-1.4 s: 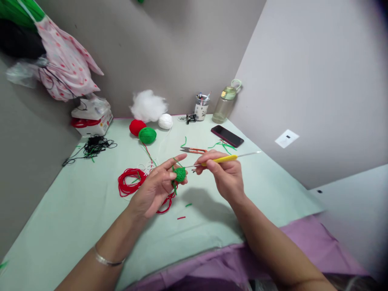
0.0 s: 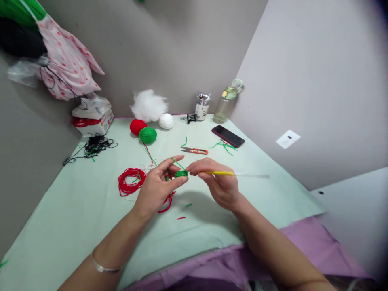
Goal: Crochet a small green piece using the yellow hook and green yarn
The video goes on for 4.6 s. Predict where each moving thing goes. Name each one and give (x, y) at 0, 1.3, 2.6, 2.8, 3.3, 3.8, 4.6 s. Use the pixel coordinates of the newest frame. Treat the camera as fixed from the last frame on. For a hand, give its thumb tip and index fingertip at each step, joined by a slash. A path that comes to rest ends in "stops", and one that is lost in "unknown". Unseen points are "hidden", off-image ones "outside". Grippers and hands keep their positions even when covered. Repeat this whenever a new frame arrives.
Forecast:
yellow-handled crochet hook: (219, 173) (220, 157) (219, 159) (218, 158) (220, 161) (225, 169) (228, 168)
left hand: (189, 175)/(185, 157) (178, 172)/(194, 162) (194, 182)/(189, 156) (194, 183)/(188, 156) (193, 185)/(187, 156) (192, 176)/(183, 150) (190, 178)/(183, 151)
right hand: (199, 173)/(189, 175) (210, 159)/(204, 164) (205, 163)/(196, 166) (207, 160)/(199, 166) (204, 167)/(194, 174) (206, 172)/(193, 173) (208, 170)/(195, 171)

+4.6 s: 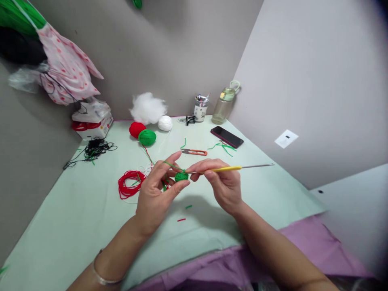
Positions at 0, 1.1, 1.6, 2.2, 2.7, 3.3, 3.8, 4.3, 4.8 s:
yellow-handled crochet hook: (226, 169) (216, 207) (224, 161) (218, 160) (214, 158) (214, 166) (213, 175) (209, 160) (212, 165)
small green crochet piece: (181, 176) (185, 178) (179, 180) (187, 181) (186, 186) (186, 188) (182, 183) stops
left hand: (188, 179)/(181, 153) (190, 178)/(189, 159) (185, 179)/(184, 157) (187, 180)/(183, 153) (188, 187)/(188, 157) (191, 192)/(186, 155) (190, 190)/(178, 150) (194, 189)/(181, 154) (193, 189)/(183, 158)
right hand: (205, 171)/(193, 172) (194, 186)/(183, 184) (208, 164)/(201, 168) (203, 165)/(195, 170) (207, 159)/(201, 169) (197, 173)/(187, 177) (189, 178)/(184, 178) (199, 163)/(194, 172) (195, 174)/(188, 180)

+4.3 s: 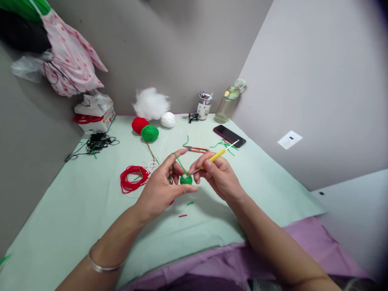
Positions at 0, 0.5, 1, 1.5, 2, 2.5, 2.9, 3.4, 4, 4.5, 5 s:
yellow-handled crochet hook: (215, 157) (218, 163) (228, 190) (219, 203) (229, 193) (226, 191) (210, 206) (233, 177) (223, 157) (223, 156) (225, 161)
small green crochet piece: (186, 180) (184, 181) (185, 173) (186, 169) (188, 170) (187, 171) (195, 176) (185, 174) (191, 173) stops
left hand: (198, 186)/(185, 151) (197, 186)/(187, 154) (185, 165)/(179, 147) (190, 169)/(178, 144) (190, 171)/(177, 144) (190, 168)/(179, 148) (196, 171)/(195, 157) (190, 169)/(192, 154) (191, 169)/(188, 151) (191, 173)/(195, 154) (197, 178)/(189, 150)
right hand: (205, 160)/(199, 168) (200, 170)/(193, 177) (202, 182)/(194, 179) (194, 180)/(189, 179) (203, 183)/(195, 179) (201, 177)/(191, 175) (196, 181)/(185, 186) (208, 175)/(197, 173) (209, 160)/(200, 164) (214, 157)/(205, 166) (207, 164)/(197, 167)

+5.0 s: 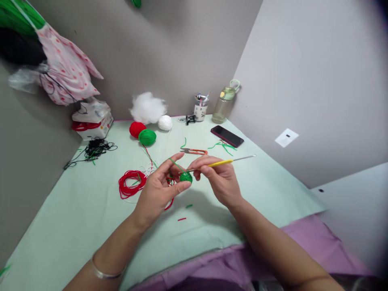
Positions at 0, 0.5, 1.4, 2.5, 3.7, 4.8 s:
yellow-handled crochet hook: (218, 163) (217, 158) (213, 161) (217, 163) (223, 196) (219, 158)
left hand: (192, 181)/(184, 153) (187, 180)/(179, 148) (191, 183)/(179, 149) (191, 181)/(182, 155) (190, 176)/(189, 158) (183, 176)/(190, 159)
right hand: (201, 166)/(191, 170) (208, 159)/(199, 166) (201, 164)/(194, 171) (202, 168)/(191, 177) (194, 184)/(185, 180) (208, 159)/(200, 167)

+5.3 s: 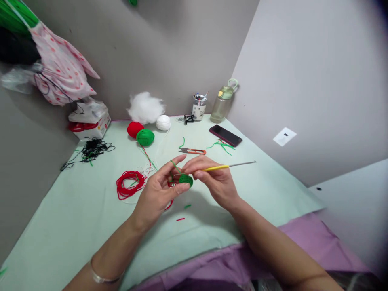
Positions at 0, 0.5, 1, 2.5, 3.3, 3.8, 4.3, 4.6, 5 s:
yellow-handled crochet hook: (215, 168) (215, 159) (217, 166) (225, 160) (217, 157) (212, 170) (216, 164) (218, 160) (217, 169)
left hand: (191, 182)/(185, 155) (190, 180)/(178, 150) (189, 182)/(176, 152) (184, 177)/(183, 156) (180, 174)/(188, 158) (187, 181)/(177, 147) (187, 180)/(172, 143) (187, 183)/(176, 148) (185, 183)/(179, 153)
right hand: (194, 173)/(186, 175) (204, 161)/(194, 170) (200, 171)/(189, 178) (211, 160)/(202, 167) (208, 157)/(202, 167) (197, 175)/(188, 173) (201, 167)/(191, 170) (205, 163)/(194, 172) (199, 174)/(188, 180)

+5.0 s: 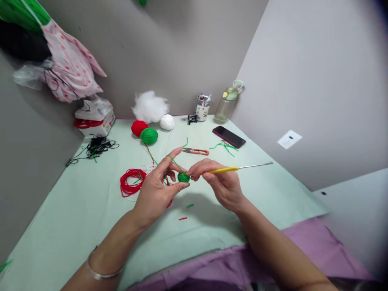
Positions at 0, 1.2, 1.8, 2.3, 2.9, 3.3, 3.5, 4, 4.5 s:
yellow-handled crochet hook: (223, 170) (231, 179) (221, 159) (231, 164) (231, 164) (230, 166) (232, 165) (230, 171) (226, 190)
left hand: (190, 182)/(184, 152) (187, 175)/(189, 157) (189, 176)/(185, 150) (189, 171)/(189, 162) (188, 173)/(187, 153) (188, 175)/(184, 149) (187, 174)/(174, 142) (188, 175)/(173, 142) (189, 176)/(173, 146)
right hand: (204, 173)/(193, 179) (208, 176)/(197, 172) (208, 160)/(200, 164) (215, 161)/(204, 161) (212, 164)/(201, 169) (209, 167)/(199, 172) (212, 166)/(201, 170) (208, 171)/(198, 172) (199, 181)/(189, 178)

